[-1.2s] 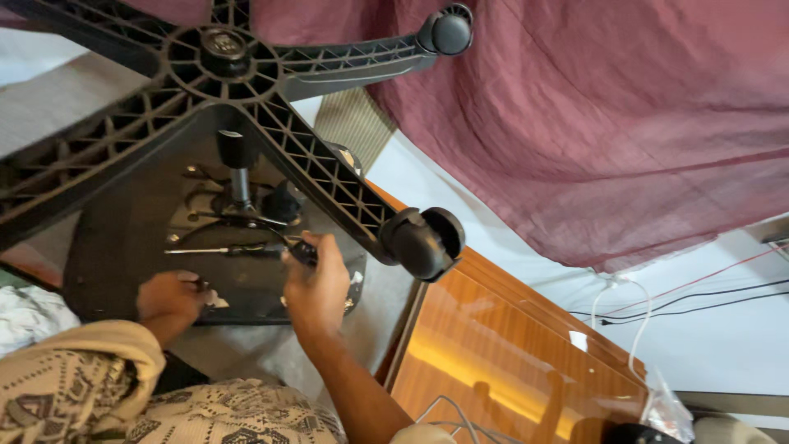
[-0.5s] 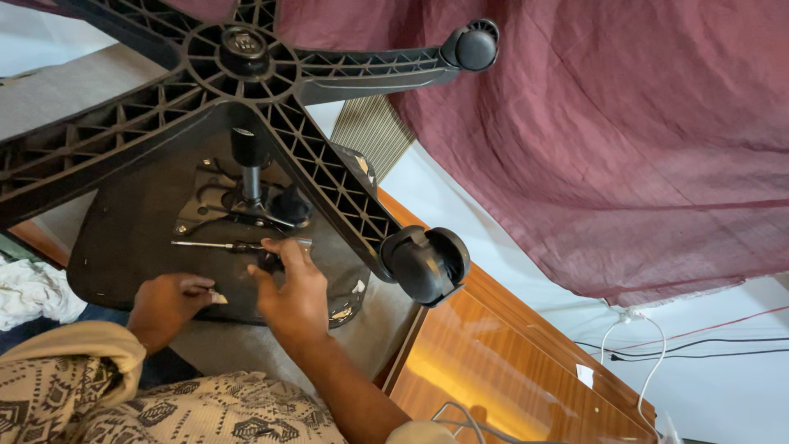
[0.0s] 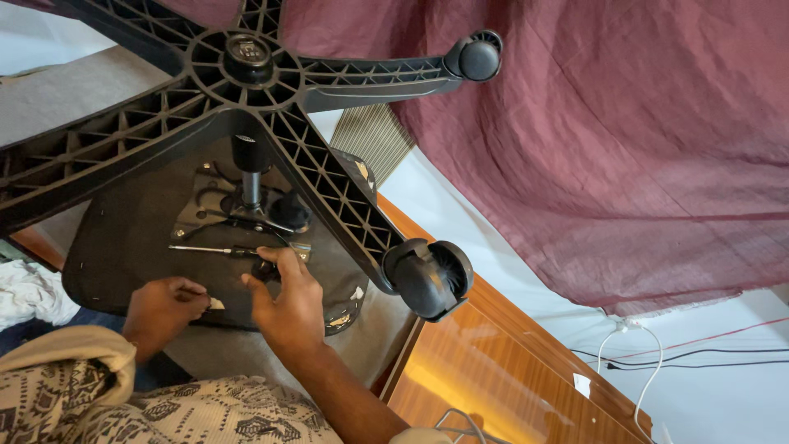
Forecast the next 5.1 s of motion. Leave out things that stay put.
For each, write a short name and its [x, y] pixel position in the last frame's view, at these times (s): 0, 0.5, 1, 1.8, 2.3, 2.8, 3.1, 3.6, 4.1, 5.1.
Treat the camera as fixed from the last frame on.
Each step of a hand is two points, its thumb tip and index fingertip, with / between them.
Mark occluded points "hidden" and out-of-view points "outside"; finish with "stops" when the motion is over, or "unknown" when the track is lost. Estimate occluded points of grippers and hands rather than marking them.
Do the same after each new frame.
black-handled screwdriver: [265, 270] [259, 272] [252, 269] [230, 273] [226, 274] [223, 271] [220, 273] [226, 263] [218, 271] [212, 283]
left hand: [211, 297]/[206, 291] [209, 300]/[205, 291] [214, 305]/[213, 292] [223, 303]/[219, 292] [220, 304]/[216, 295] [221, 304]/[216, 292] [221, 304]/[217, 295] [221, 309]/[216, 296] [226, 303]/[220, 299] [225, 300]/[220, 293]
right hand: [246, 275]/[263, 252] [243, 277]/[262, 257] [241, 269]/[258, 248] [222, 272]/[241, 251] [208, 277]/[223, 254] [207, 275]/[221, 252] [207, 277]/[218, 255] [201, 266]/[229, 247] [199, 276]/[220, 256] [209, 263]/[221, 262]

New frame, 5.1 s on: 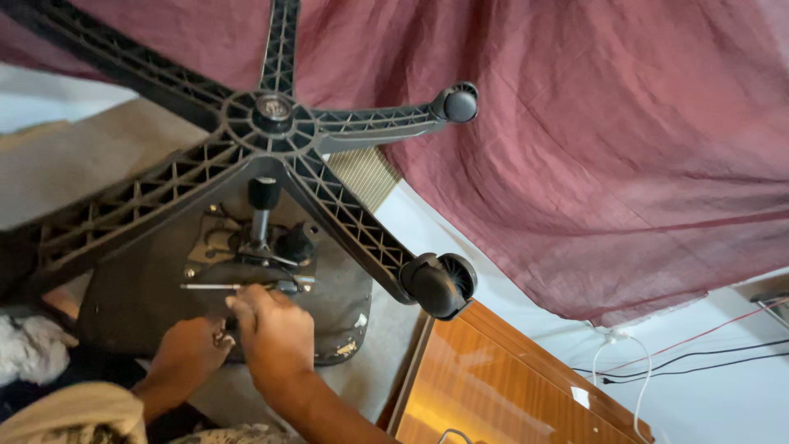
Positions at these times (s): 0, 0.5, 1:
right hand: [231, 297]/[240, 295] [219, 322]/[230, 300] [210, 311]/[238, 299]

